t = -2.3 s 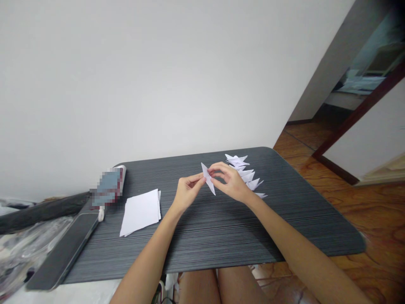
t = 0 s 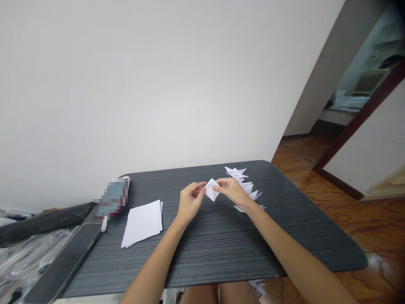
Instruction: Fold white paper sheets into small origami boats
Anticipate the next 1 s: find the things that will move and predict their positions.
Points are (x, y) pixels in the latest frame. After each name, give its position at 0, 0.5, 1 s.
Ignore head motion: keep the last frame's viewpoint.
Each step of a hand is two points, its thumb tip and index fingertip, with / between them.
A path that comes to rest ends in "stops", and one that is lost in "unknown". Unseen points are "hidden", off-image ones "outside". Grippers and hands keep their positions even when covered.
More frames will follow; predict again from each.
left hand: (205, 189)/(208, 185) (210, 193)/(212, 193) (207, 188)/(210, 191)

